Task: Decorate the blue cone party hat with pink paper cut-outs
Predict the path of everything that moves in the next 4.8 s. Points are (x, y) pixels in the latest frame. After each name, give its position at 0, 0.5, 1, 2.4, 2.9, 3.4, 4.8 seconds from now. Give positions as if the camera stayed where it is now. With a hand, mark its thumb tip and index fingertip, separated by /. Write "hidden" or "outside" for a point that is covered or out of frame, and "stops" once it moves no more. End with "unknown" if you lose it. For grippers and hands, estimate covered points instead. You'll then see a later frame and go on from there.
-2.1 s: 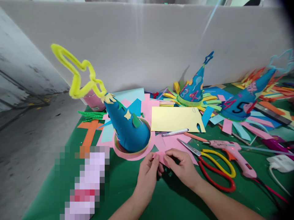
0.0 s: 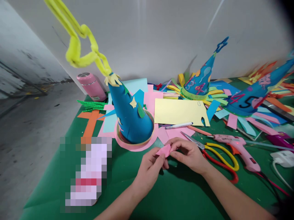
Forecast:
left hand: (167, 153)/(168, 162) (168, 155)/(169, 166) (168, 157)/(168, 168) (172, 158)/(170, 157) (169, 152)/(165, 162) (169, 153)/(164, 163) (166, 151)/(166, 158)
right hand: (171, 154)/(172, 154) (170, 153)/(171, 153) (168, 152)/(171, 152) (168, 149)/(171, 154) (167, 149)/(170, 154) (167, 151)/(170, 156) (167, 147)/(169, 154)

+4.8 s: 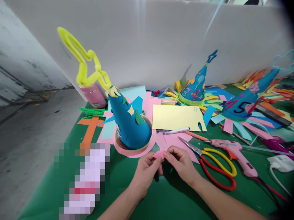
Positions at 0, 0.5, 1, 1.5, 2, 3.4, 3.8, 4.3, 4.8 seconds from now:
small folded pink paper piece: (160, 155) (165, 161) (164, 162) (163, 158) (163, 158) (163, 155) stops
left hand: (164, 156)/(163, 164) (167, 163)/(165, 171) (166, 166)/(166, 170) (164, 159)/(164, 167) (165, 158)/(163, 167) (162, 158)/(162, 166) (164, 157)/(163, 166) (163, 157)/(166, 166) (164, 157)/(166, 164)
right hand: (165, 152)/(167, 160) (172, 148)/(168, 158) (165, 158)/(168, 162) (166, 156)/(164, 153) (168, 160)/(167, 161) (171, 163)/(162, 161) (172, 162)/(163, 161) (166, 158)/(165, 162) (165, 156)/(168, 162)

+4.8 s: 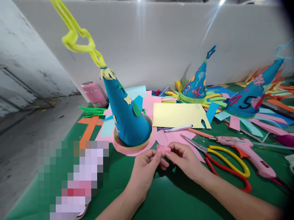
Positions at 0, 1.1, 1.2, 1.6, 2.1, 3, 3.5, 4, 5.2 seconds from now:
left hand: (164, 152)/(166, 161) (166, 155)/(169, 163) (166, 154)/(168, 163) (165, 156)/(167, 162) (166, 154)/(164, 164) (168, 153)/(162, 166) (166, 153)/(162, 165) (166, 154)/(163, 164) (165, 154)/(163, 162)

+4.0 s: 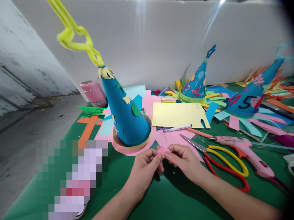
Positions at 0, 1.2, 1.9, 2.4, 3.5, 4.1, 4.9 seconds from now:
small folded pink paper piece: (163, 151) (162, 150) (168, 162) (163, 153) (164, 156) (164, 156) (168, 156)
left hand: (165, 153)/(162, 164) (164, 154)/(162, 161) (170, 160)/(169, 171) (164, 153)/(163, 164) (162, 160)/(164, 166) (164, 158)/(164, 166) (170, 158)/(169, 165)
right hand: (165, 152)/(170, 161) (165, 153)/(169, 158) (165, 156)/(164, 158) (170, 147)/(167, 144) (170, 153)/(171, 166) (167, 155)/(168, 163) (170, 157)/(175, 164)

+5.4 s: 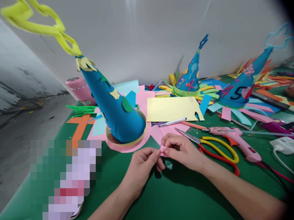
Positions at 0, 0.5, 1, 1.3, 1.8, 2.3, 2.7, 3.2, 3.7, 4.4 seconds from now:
right hand: (164, 152)/(169, 157) (165, 147)/(168, 154) (160, 149)/(161, 152) (161, 147)/(166, 153) (161, 149)/(164, 154) (164, 143)/(169, 155) (161, 148)/(166, 155) (162, 145)/(163, 154) (166, 138)/(163, 149) (160, 148)/(162, 153)

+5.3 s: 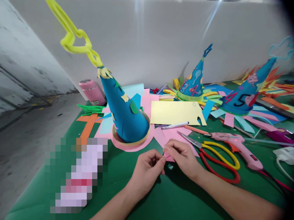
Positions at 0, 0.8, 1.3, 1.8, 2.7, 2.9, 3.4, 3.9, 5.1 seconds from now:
small folded pink paper piece: (168, 156) (165, 150) (162, 150) (165, 153) (161, 153) (162, 152) (162, 152) (162, 153) (165, 156)
left hand: (167, 157)/(164, 166) (164, 152)/(165, 158) (165, 153)/(162, 160) (165, 153)/(163, 163) (158, 150)/(161, 160) (158, 151)/(161, 160) (160, 155)/(163, 165) (162, 154)/(164, 166) (168, 160)/(169, 170)
right hand: (165, 146)/(167, 154) (166, 146)/(171, 152) (164, 149)/(165, 154) (164, 149)/(164, 152) (165, 160)/(159, 153) (165, 159)/(161, 158) (166, 158)/(162, 155) (163, 151)/(164, 154) (168, 157)/(168, 157)

